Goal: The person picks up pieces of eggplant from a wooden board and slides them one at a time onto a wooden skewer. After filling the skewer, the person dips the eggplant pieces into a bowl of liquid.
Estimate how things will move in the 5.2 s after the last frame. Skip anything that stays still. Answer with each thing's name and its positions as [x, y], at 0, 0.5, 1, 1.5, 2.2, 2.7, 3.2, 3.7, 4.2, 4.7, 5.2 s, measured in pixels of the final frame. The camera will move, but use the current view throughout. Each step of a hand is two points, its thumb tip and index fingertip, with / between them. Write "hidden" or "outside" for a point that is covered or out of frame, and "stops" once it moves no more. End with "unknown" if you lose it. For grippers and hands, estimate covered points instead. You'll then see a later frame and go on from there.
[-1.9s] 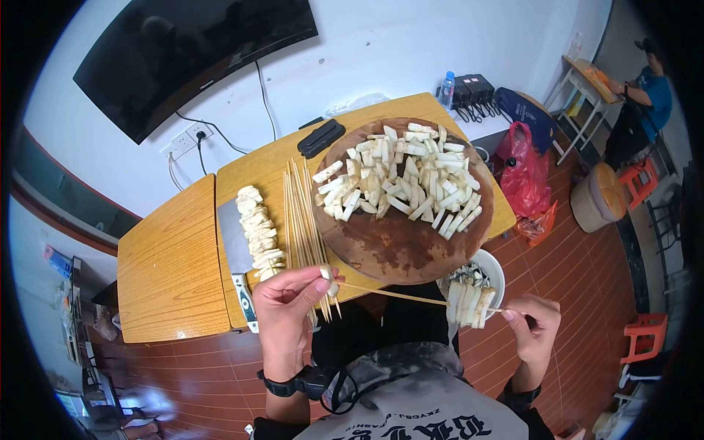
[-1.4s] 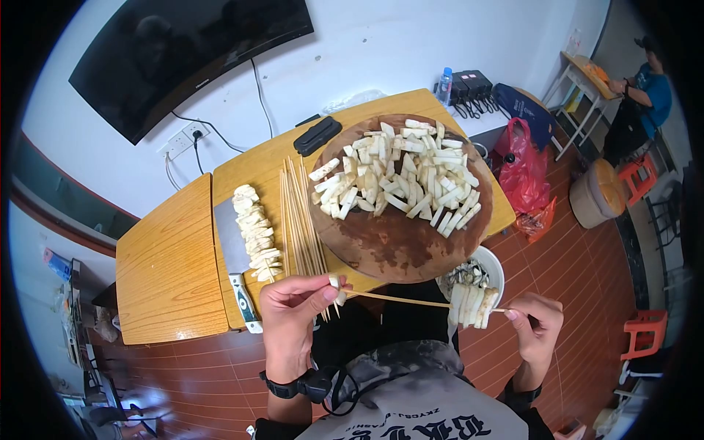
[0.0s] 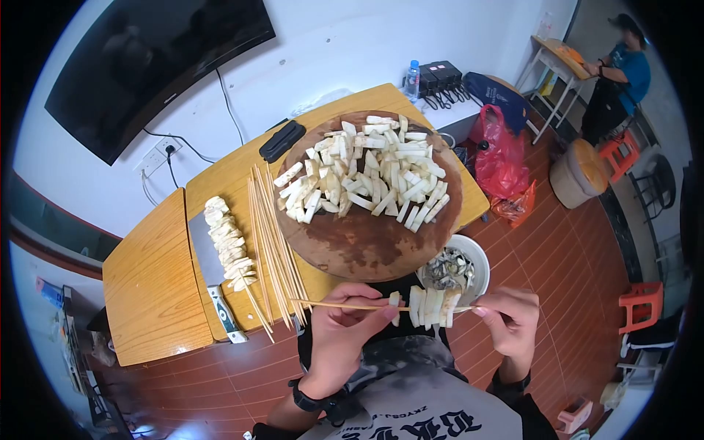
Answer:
wooden skewer with eggplant pieces: [387, 308] [390, 304] [411, 269] [430, 253] [398, 282] [389, 298] [390, 297] [393, 296] [393, 298] [393, 302] [395, 304]
pale eggplant strip: [395, 308] [407, 306] [439, 277] [460, 266] [432, 286] [418, 299] [420, 298] [422, 298] stops
pale eggplant strip: hidden hidden hidden hidden [297, 275] [277, 283] [280, 284] [281, 283] [284, 285] [284, 292] [293, 299]
left hand: [389, 312]/[376, 294] [402, 310]/[392, 292] [367, 260]/[366, 240] [379, 212]/[377, 203] [303, 286]/[297, 265] [283, 293]/[278, 276] [284, 294]/[280, 277] [278, 291]/[280, 277] [281, 294]/[283, 279] [284, 299]/[284, 289] [296, 309]/[291, 296]
right hand: [478, 309]/[478, 306] [476, 308]/[476, 305] [497, 291]/[497, 291] [510, 286]/[510, 286] [489, 296]/[490, 295] [477, 303]/[479, 302] [478, 302]/[480, 302] stops

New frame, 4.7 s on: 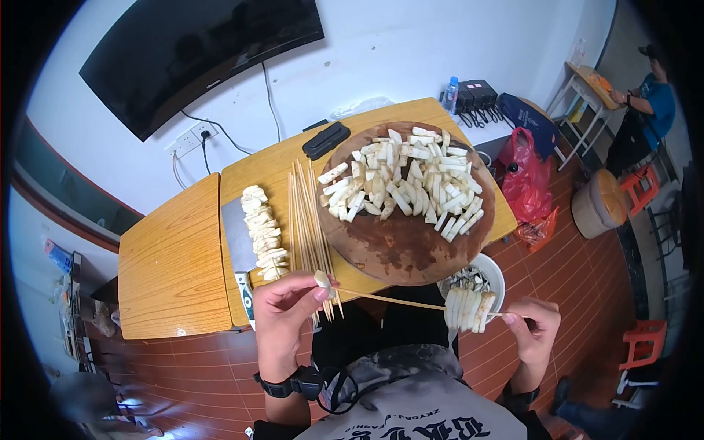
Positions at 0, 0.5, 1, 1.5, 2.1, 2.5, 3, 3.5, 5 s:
wooden skewer with eggplant pieces: [424, 306] [424, 308] [418, 316] [410, 314] [411, 314] [437, 280] [460, 265] [462, 262] [421, 294]
pale eggplant strip: [449, 308] [452, 309] [444, 317] [428, 315] [428, 314] hidden hidden hidden hidden
pale eggplant strip: [324, 284] [333, 292] [363, 310] [409, 314] [423, 314] [456, 288] [480, 278] [482, 276] [442, 299]
left hand: [324, 291]/[325, 281] [334, 302]/[332, 289] [361, 317]/[362, 304] [405, 319]/[408, 306] [422, 323]/[425, 306] [395, 288]/[400, 274] [409, 209]/[391, 205] [410, 211]/[403, 204] [320, 272]/[325, 253]
right hand: [505, 315]/[507, 315] [506, 315]/[507, 315] [501, 318]/[502, 317] [492, 321]/[493, 319] [494, 320]/[493, 318] [514, 306]/[513, 307] [529, 303]/[528, 305] [530, 300]/[529, 301] [502, 311]/[503, 311]

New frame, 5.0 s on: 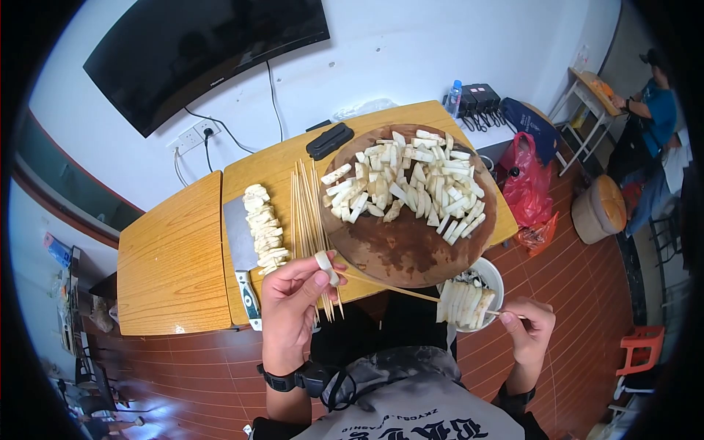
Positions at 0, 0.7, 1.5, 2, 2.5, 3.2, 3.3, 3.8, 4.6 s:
wooden skewer with eggplant pieces: [422, 296] [424, 298] [429, 306] [418, 309] [422, 308] [436, 281] [441, 279] [464, 267] [470, 262]
pale eggplant strip: [443, 301] [444, 302] [449, 308] [430, 311] [429, 309] hidden hidden hidden hidden
pale eggplant strip: [327, 268] [330, 271] [351, 292] [411, 307] [424, 308] [453, 286] [458, 285] [479, 275] [486, 272]
left hand: [323, 272]/[328, 254] [324, 274]/[332, 257] [349, 296]/[352, 283] [404, 312]/[409, 299] [414, 312]/[423, 298] [406, 259]/[407, 239] [409, 234]/[409, 218] [424, 208]/[423, 191] [412, 217]/[413, 202]
right hand: [502, 314]/[503, 315] [503, 314]/[504, 315] [507, 315]/[508, 315] [497, 319]/[497, 316] [498, 320]/[498, 318] [515, 309]/[513, 310] [519, 308]/[518, 309] [533, 304]/[531, 303] [536, 303]/[535, 304]

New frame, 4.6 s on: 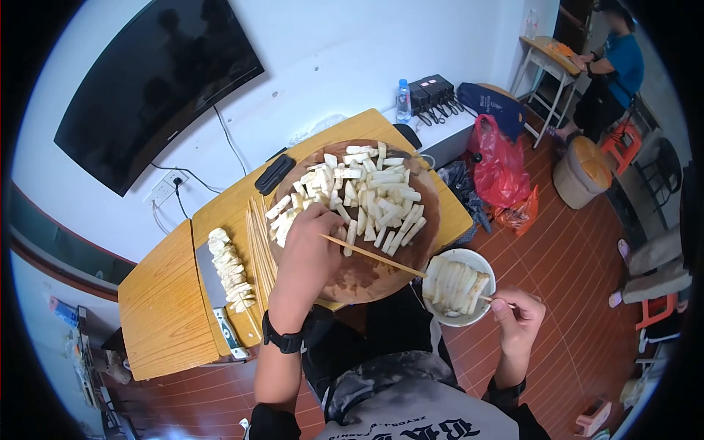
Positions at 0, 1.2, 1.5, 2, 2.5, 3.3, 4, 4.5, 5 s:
wooden skewer with eggplant pieces: [410, 271] [395, 289] [385, 295] [386, 297] [386, 300] [387, 305] [387, 309] [390, 313] [378, 322]
pale eggplant strip: [430, 277] [415, 293] [405, 298] [404, 300] [402, 302] [403, 307] [404, 310] [406, 313] [389, 322]
pale eggplant strip: hidden [287, 263] [277, 279] [280, 280] [281, 284] [290, 295] [294, 304] [301, 312] [321, 320]
left hand: [343, 238]/[340, 223] [279, 262]/[285, 247] [269, 280]/[273, 262] [274, 282]/[276, 262] [276, 290]/[277, 269] [288, 303]/[285, 283] [293, 310]/[291, 292] [299, 317]/[296, 302] [319, 327]/[315, 309]
right hand: [492, 301]/[492, 302] [481, 308]/[484, 308] [472, 311]/[475, 311] [472, 314]/[475, 313] [470, 313]/[473, 314] [470, 316]/[473, 317] [469, 316]/[473, 316] [472, 318]/[475, 317] [462, 322]/[463, 322]

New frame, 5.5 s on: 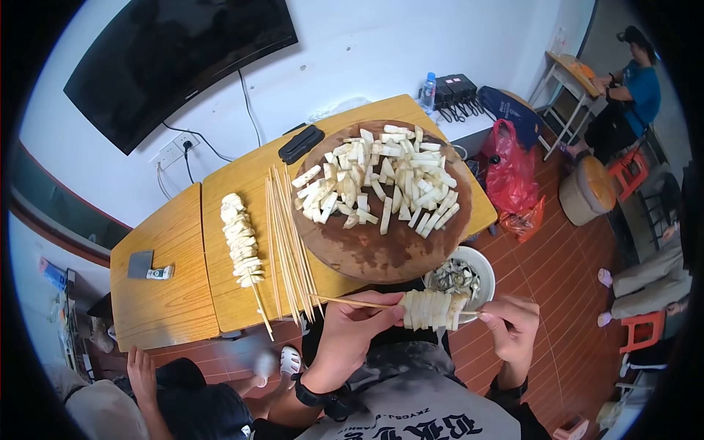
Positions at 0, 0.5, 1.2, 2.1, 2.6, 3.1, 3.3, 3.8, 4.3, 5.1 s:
wooden skewer with eggplant pieces: [400, 308] [400, 306] [396, 304] [396, 303] [396, 300] [394, 297] stops
pale eggplant strip: [403, 309] [400, 307] [398, 304] [397, 302] [396, 300] [395, 298] stops
left hand: [396, 314]/[399, 297] [399, 315]/[398, 294] [397, 314]/[395, 291] [388, 311]/[390, 290] [384, 304]/[386, 288] [384, 309]/[384, 290] [383, 310]/[383, 293] [378, 298]/[380, 286] [382, 301]/[379, 286] [382, 311]/[380, 285]

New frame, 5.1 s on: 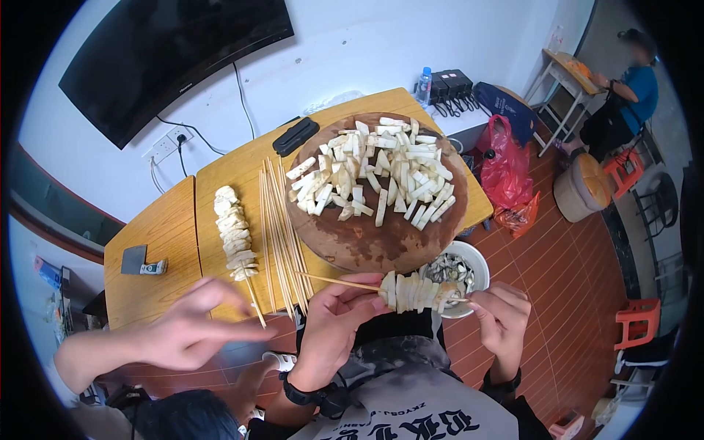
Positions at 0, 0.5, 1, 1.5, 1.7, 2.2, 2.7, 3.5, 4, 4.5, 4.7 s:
wooden skewer with eggplant pieces: [385, 290] [389, 291] [387, 283] [387, 278] [386, 278] [414, 250] [428, 245] [462, 224] [473, 218] [476, 212] [474, 209]
pale eggplant strip: [387, 289] [390, 293] [371, 286] [369, 281] [366, 280] [374, 284] [434, 309] hidden hidden hidden hidden
left hand: [378, 304]/[376, 277] [376, 302]/[375, 278] [362, 294]/[361, 277] [361, 289]/[355, 269] [360, 284]/[357, 268] [367, 286]/[366, 270] [432, 313]/[436, 303] [456, 309]/[460, 302] [435, 195]/[446, 172] [417, 198]/[421, 180] [402, 199]/[402, 187]
right hand: [470, 305]/[475, 297] [469, 305]/[473, 296] [468, 304]/[470, 298] [471, 298]/[473, 295] [470, 298]/[472, 295] [495, 287]/[495, 287] [507, 289]/[508, 288] [529, 284]/[530, 283] [537, 283]/[536, 282] [539, 274]/[537, 273] [537, 272]/[536, 271]

